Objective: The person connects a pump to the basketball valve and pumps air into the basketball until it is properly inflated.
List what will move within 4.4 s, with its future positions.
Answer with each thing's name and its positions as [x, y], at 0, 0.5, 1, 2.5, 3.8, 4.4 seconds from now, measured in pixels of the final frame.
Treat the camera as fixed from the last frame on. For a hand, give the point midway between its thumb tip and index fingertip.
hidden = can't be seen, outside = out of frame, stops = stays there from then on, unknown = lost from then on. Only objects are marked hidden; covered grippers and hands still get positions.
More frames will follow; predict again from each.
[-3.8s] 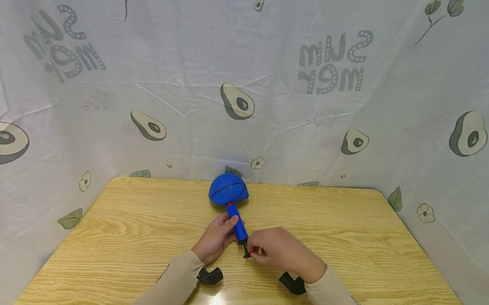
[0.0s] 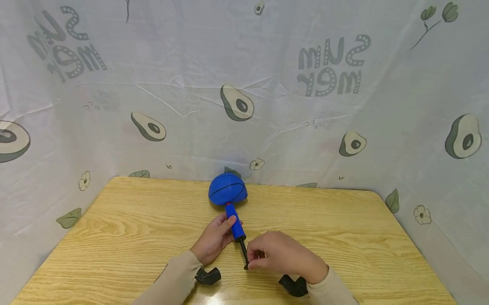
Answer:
right hand: [254, 267] [254, 251] [255, 268] [254, 255] [255, 287] [252, 259]

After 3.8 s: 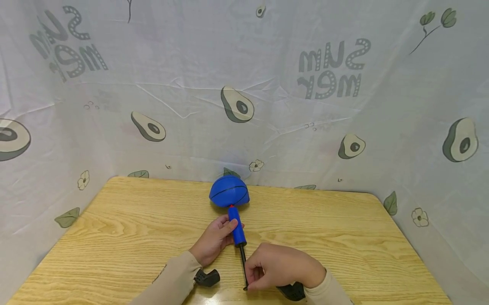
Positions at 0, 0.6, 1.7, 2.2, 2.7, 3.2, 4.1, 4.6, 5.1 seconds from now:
right hand: [254, 288] [251, 260] [255, 276] [254, 266] [252, 254] [253, 258] [255, 266] [251, 255] [251, 273]

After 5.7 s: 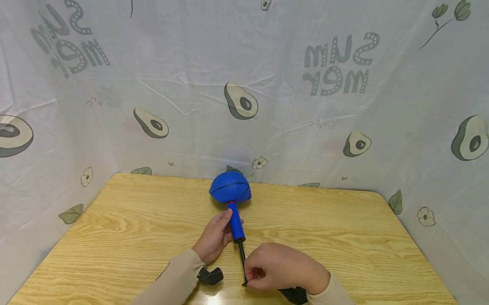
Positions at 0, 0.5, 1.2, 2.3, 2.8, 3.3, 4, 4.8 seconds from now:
right hand: [255, 284] [255, 262] [256, 268] [256, 263] [256, 252] [261, 273] [260, 273] [252, 256]

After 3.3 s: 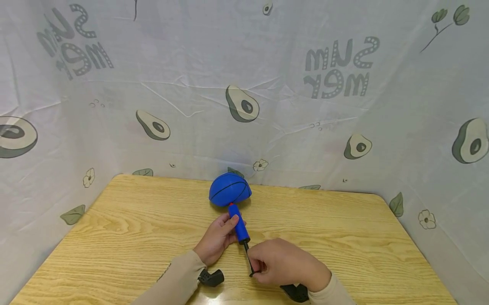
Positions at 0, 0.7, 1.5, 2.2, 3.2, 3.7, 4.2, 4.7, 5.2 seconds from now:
right hand: [262, 274] [260, 274] [253, 258] [258, 270] [255, 264] [254, 256] [258, 273] [259, 283] [256, 267]

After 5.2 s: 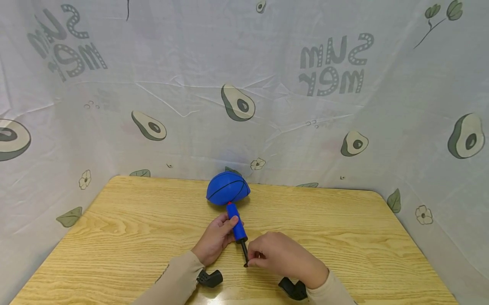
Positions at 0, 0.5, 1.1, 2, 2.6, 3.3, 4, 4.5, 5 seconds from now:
right hand: [254, 265] [253, 257] [255, 279] [254, 258] [254, 266] [257, 283] [253, 258] [254, 267] [257, 280]

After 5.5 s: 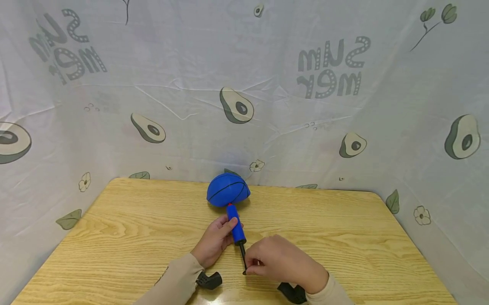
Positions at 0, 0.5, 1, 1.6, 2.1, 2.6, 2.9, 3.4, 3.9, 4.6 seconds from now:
right hand: [253, 273] [253, 259] [254, 275] [253, 283] [251, 260] [253, 268] [252, 284] [253, 287] [252, 262] [253, 277]

